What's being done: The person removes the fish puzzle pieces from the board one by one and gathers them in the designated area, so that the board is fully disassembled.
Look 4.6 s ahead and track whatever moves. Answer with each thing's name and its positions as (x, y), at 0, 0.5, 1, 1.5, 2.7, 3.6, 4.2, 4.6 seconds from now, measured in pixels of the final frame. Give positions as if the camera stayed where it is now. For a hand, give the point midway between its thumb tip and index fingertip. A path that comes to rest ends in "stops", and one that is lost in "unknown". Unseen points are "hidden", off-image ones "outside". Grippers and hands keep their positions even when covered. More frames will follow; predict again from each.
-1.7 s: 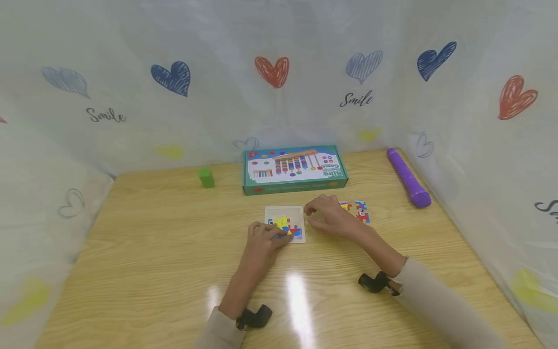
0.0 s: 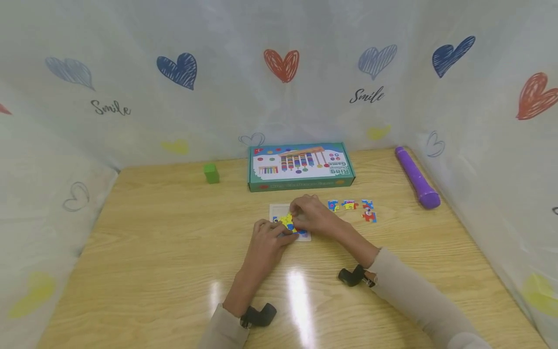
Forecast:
yellow fish-body puzzle piece: (289, 221) (293, 218) (304, 215) (314, 215) (339, 216) (351, 217) (351, 218) hidden
right hand: (291, 219) (296, 215) (307, 213) (317, 214) (343, 214) (355, 215) (354, 217) (345, 216)

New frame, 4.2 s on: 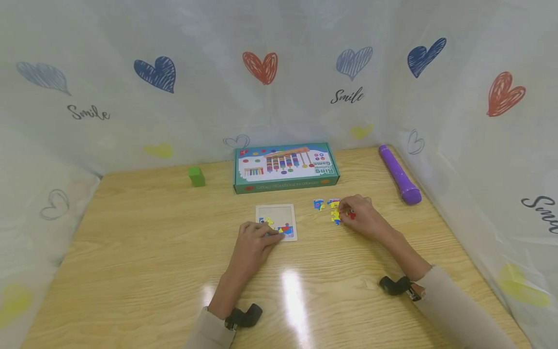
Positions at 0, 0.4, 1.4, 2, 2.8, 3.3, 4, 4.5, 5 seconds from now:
fish-eye puzzle piece: (265, 221) (265, 221) (265, 221) (265, 221) (265, 221) (265, 221) (264, 221) (270, 216) (286, 215)
right hand: (339, 215) (329, 215) (294, 216) (282, 217) (270, 221) (268, 223) (268, 222) (274, 217) (290, 216)

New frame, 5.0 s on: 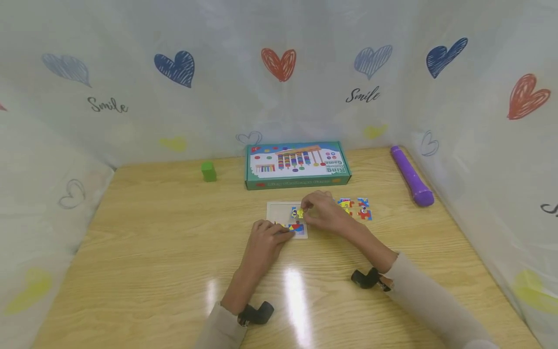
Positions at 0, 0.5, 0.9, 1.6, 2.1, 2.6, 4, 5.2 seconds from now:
fish-eye puzzle piece: (297, 212) (310, 214) (320, 213) (332, 215) (333, 216) (332, 215) stops
right hand: (302, 214) (315, 215) (326, 214) (337, 216) (337, 216) (336, 217) (300, 226) (300, 230)

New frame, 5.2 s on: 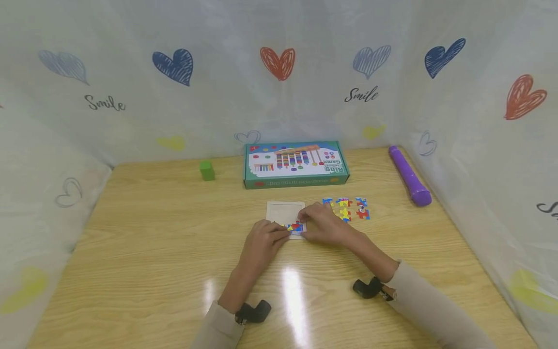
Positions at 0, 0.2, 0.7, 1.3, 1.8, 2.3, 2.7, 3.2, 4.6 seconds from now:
red and blue corner puzzle piece: (298, 228) (298, 227) (297, 227) (303, 225) (315, 224) (325, 223) (333, 224) (343, 225) (367, 227)
right hand: (298, 230) (297, 230) (297, 231) (304, 229) (316, 227) (327, 227) (335, 227) (344, 229) (369, 230)

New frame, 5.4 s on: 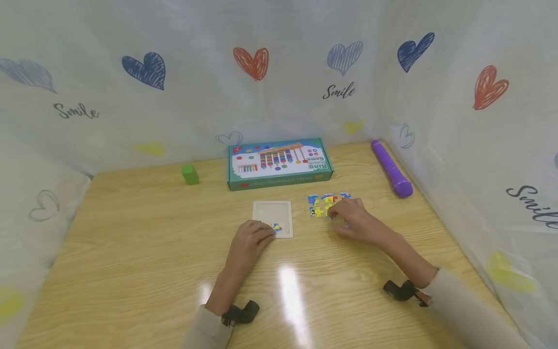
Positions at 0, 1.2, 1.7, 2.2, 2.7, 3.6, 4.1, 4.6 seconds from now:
yellow and blue fish-belly puzzle piece: (276, 228) (276, 228) (271, 228) (272, 228) (281, 224) (300, 222) (310, 222) (318, 223)
left hand: (272, 239) (258, 237) stops
right hand: (330, 223) (276, 229) (276, 229) (276, 228) (285, 224) (306, 223) (316, 223) (325, 223)

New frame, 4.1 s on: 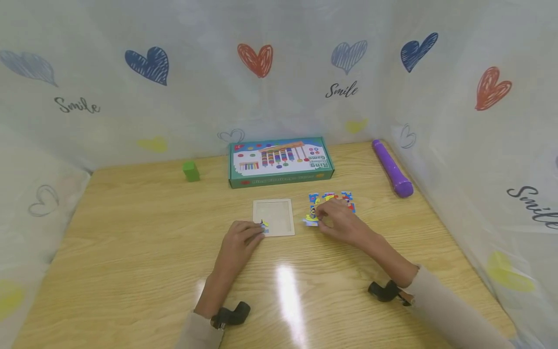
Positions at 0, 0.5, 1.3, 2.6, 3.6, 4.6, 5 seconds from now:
yellow and blue fish-belly puzzle piece: (311, 221) (320, 221) (329, 222) (331, 223) hidden (332, 222) (332, 222)
right hand: (318, 221) (326, 221) (336, 224) (333, 225) (291, 221) (264, 223) (262, 225)

